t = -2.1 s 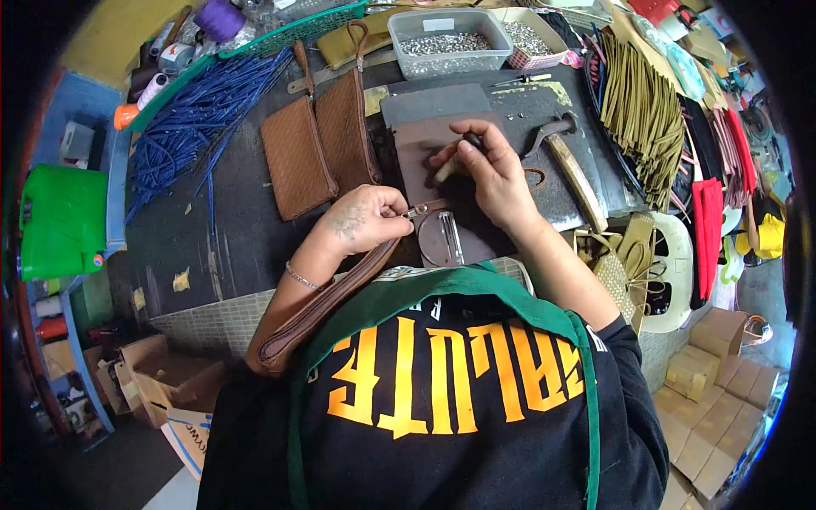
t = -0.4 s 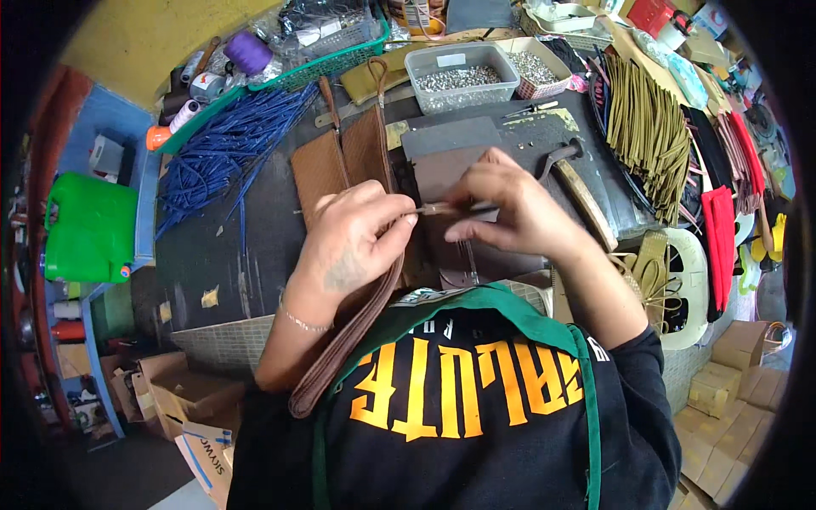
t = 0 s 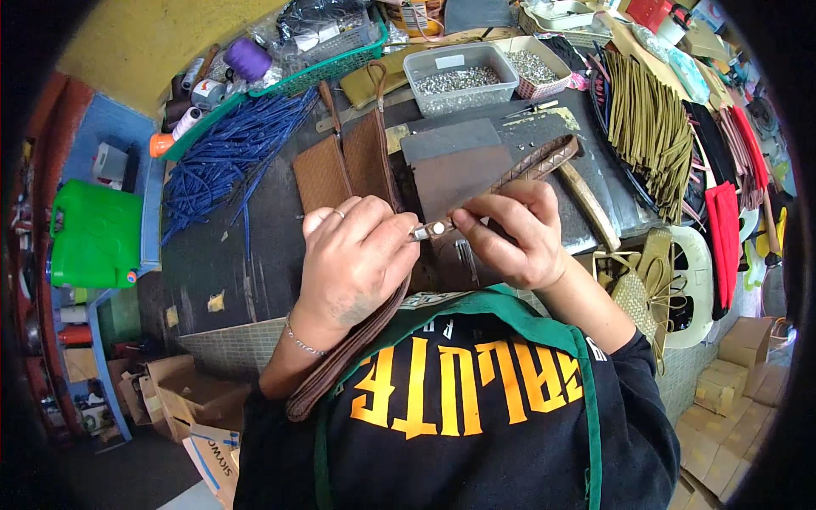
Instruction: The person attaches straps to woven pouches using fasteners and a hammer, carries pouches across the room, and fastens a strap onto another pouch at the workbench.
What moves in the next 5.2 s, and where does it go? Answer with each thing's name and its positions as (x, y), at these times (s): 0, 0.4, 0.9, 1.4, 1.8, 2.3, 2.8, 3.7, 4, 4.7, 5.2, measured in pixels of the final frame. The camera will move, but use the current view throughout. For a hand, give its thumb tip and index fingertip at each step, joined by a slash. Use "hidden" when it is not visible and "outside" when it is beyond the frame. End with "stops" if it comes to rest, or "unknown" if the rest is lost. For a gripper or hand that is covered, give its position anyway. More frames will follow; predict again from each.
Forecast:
brown woven pouch with wrist strap: (351, 344) (361, 324) (372, 307) (372, 312) (374, 314) (383, 311) (376, 315) (373, 316) (373, 319) stops
left hand: (411, 242)/(411, 229) (429, 236)/(426, 226) (434, 228)/(423, 235) (438, 228)/(417, 240) (440, 230)/(432, 233) (437, 233)/(427, 231) (435, 233)/(430, 234) (430, 226)/(428, 228) (431, 227)/(421, 232) stops
right hand: (475, 235)/(463, 219) (448, 232)/(445, 214) (463, 223)/(469, 200) (448, 179)/(446, 174) (446, 221)/(444, 205) (450, 199)/(446, 184) (456, 229)/(451, 215) (449, 234)/(449, 224) (449, 230)/(459, 218) (463, 235)/(460, 226) (459, 235)/(451, 225)

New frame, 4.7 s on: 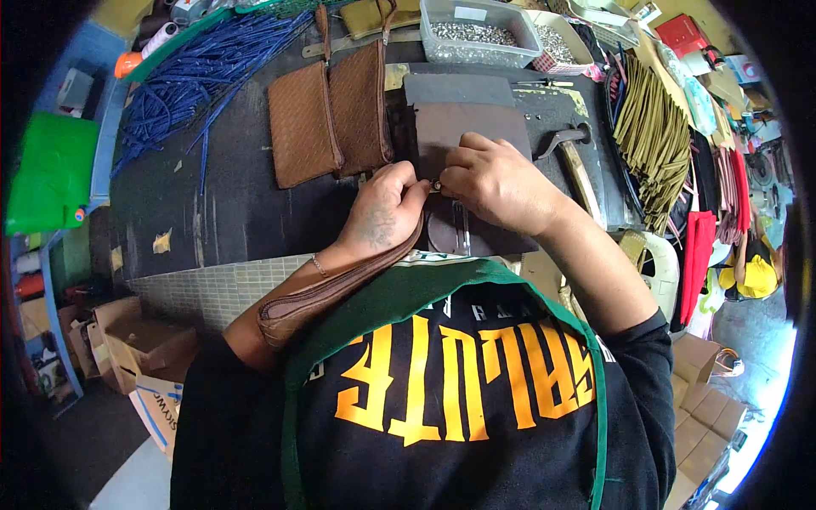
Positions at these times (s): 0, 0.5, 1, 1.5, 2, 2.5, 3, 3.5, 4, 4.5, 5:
brown woven pouch with wrist strap: (339, 283) (337, 281) (341, 280) (342, 282) (342, 284) (341, 286) (341, 278) (344, 272) (350, 274) (325, 280) (323, 277)
wooden-handled hammer: (579, 176) (579, 176) (579, 176) (579, 176) (579, 176) (579, 176) (574, 168) (767, 214) (640, 125) (587, 173) (587, 173)
metal rivet-setting punch: hidden hidden (508, 124) (460, 151) (440, 182) (441, 180) (449, 176) (445, 170) (449, 172) (433, 178) hidden
left hand: (426, 183)/(410, 190) (424, 177)/(409, 185) (427, 179)/(412, 187) (428, 178)/(412, 186) (426, 182)/(417, 182) (445, 196)/(443, 164) (453, 195)/(451, 183) (445, 189)/(445, 177) (453, 192)/(447, 180) (425, 185)/(422, 160) (415, 188)/(411, 192)
right hand: (458, 194)/(455, 184) (453, 193)/(445, 181) (491, 147)/(480, 120) (448, 159)/(450, 141) (439, 187)/(440, 166) (439, 189)/(440, 165) (567, 174)/(594, 148) (775, 207)/(748, 164) (632, 153)/(650, 116) (440, 174)/(431, 137) (536, 93)/(539, 78)

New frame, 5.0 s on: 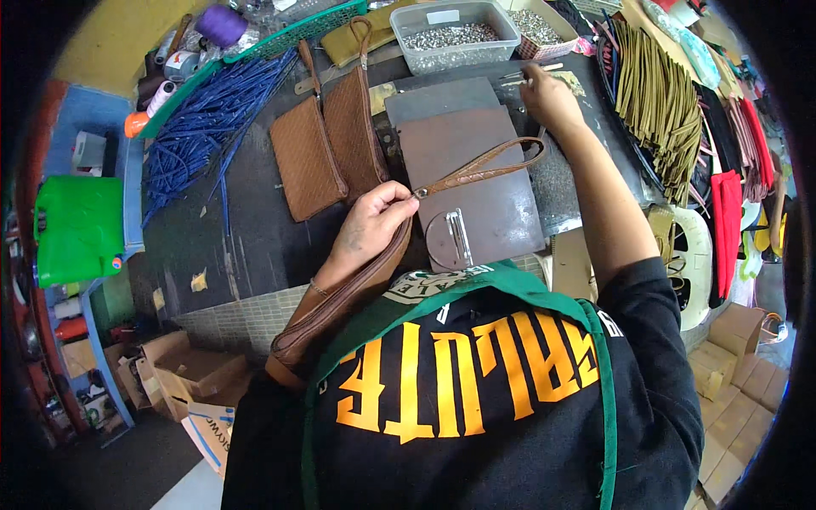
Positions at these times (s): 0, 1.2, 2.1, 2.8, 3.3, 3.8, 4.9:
brown woven pouch with wrist strap: (342, 300) (333, 297) (322, 315) (328, 323) (320, 338) (314, 319) (317, 302)
left hand: (415, 204)/(414, 208) (357, 190)/(363, 203) (359, 196)/(362, 197) (368, 203)/(367, 196) (345, 228)/(341, 219) (339, 217)/(342, 209) (310, 200)/(337, 222)
right hand: (524, 82)/(524, 67) (399, 187)/(389, 174) (390, 189)/(388, 168) (396, 194)/(394, 178) (401, 202)/(392, 189) (421, 167)/(413, 148) (364, 84)/(365, 71)

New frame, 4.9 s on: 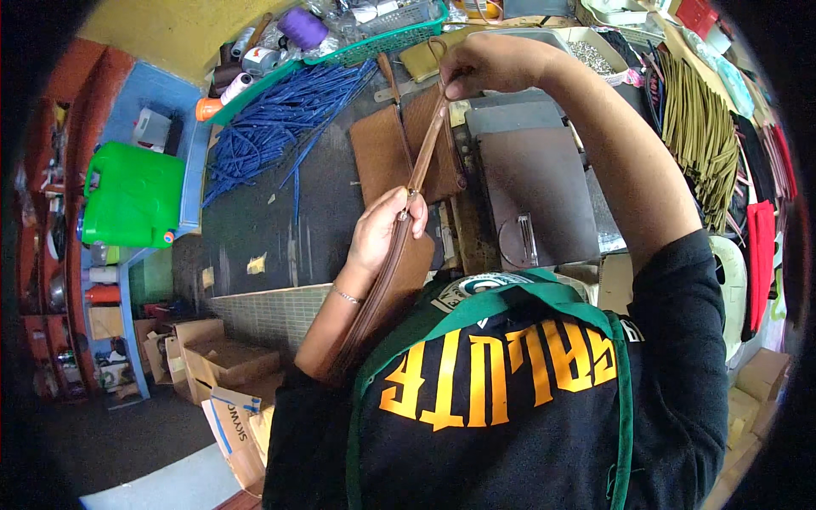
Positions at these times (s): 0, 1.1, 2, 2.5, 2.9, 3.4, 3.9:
brown woven pouch with wrist strap: (389, 287) (387, 279) (391, 181) (395, 173) (375, 184) (626, 101) (613, 444)
brown woven pouch with wrist strap: (380, 153) (380, 153) (380, 153) (387, 164) (413, 175) hidden (606, 438)
brown woven pouch with wrist strap: (436, 147) (436, 147) (436, 147) (438, 149) (398, 200) (664, 122) (614, 447)
left hand: (397, 190)/(419, 214) (386, 196)/(397, 204) (389, 105)/(383, 111) (404, 90)/(397, 95) (328, 81)/(350, 81) unknown
right hand: (452, 95)/(452, 85) (458, 75)/(455, 43) (489, 123)/(490, 98) (433, 105)/(453, 98) (365, 138)/(364, 108) (579, 152)/(683, 57) (625, 457)/(619, 478)

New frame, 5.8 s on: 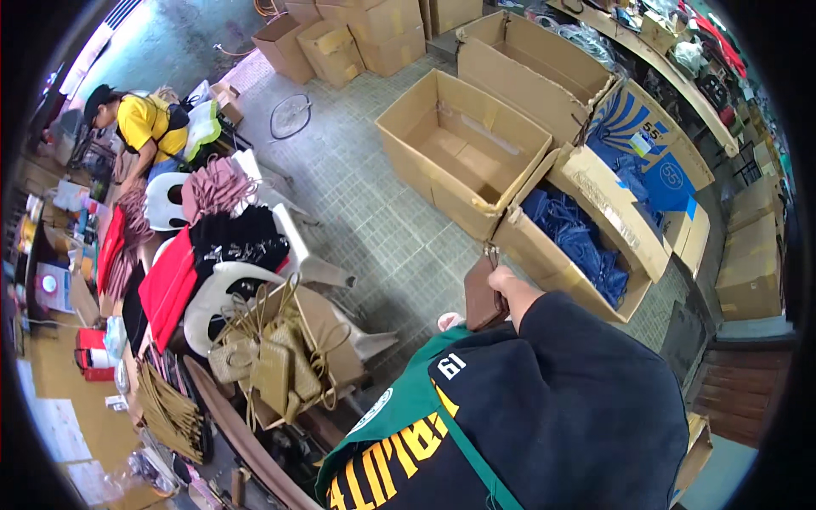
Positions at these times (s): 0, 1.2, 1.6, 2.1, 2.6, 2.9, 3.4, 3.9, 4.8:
brown woven pouch with wrist strap: (482, 296) (541, 165) (487, 205) (421, 325) (303, 439) (70, 370) hidden hidden hidden
brown woven pouch with wrist strap: (479, 298) (534, 181) (484, 215) (423, 320) (307, 433) (75, 391) hidden hidden hidden
brown woven pouch with wrist strap: (486, 295) (542, 166) (486, 201) (418, 321) (300, 446) (67, 389) hidden hidden hidden
wooden-handled hammer: (238, 487) (238, 487) (238, 487) (238, 487) (238, 487) (238, 487) (238, 487) (238, 487) (218, 479)
left hand: (356, 432)/(352, 426) (424, 350)/(419, 357) (490, 360)/(485, 367) unknown
right hand: (489, 279)/(492, 271) (534, 149)/(532, 151) (487, 195)/(479, 190) (413, 313)/(391, 320) (277, 426)/(272, 428) (79, 369)/(89, 355) (216, 421)/(203, 408) (252, 471)/(234, 468) (239, 461)/(224, 465)

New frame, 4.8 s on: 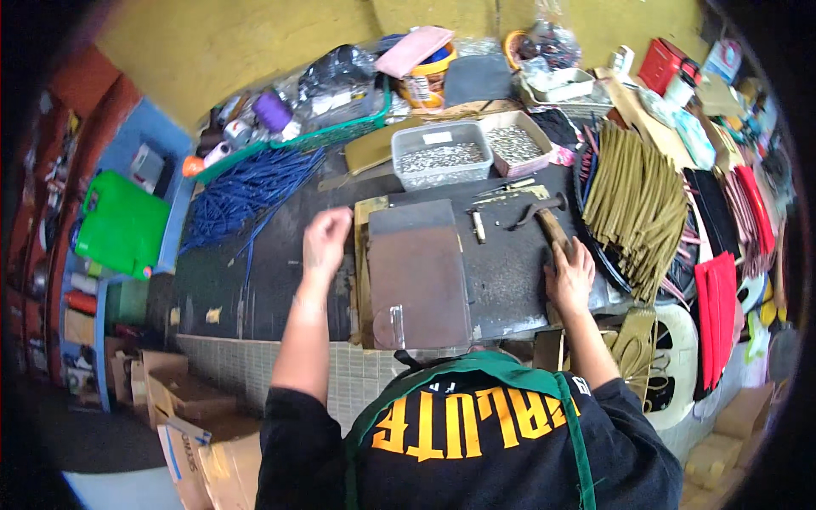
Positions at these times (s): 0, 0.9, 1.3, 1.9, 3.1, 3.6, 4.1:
olive woven pouch with wrist strap: (370, 150) (341, 121) (360, 229) (347, 198) (371, 312) (355, 298) (370, 305)
left hand: (351, 221)/(351, 217) (338, 130)/(330, 121) (322, 286)/(301, 249) (296, 260)/(291, 229) (268, 283)/(257, 262) (417, 295)/(416, 269) (289, 228)/(299, 230)
right hand: (549, 271)/(556, 244) (518, 303)/(520, 289) (458, 176)/(430, 176) (440, 224)/(433, 219) (445, 283)/(439, 271) stops

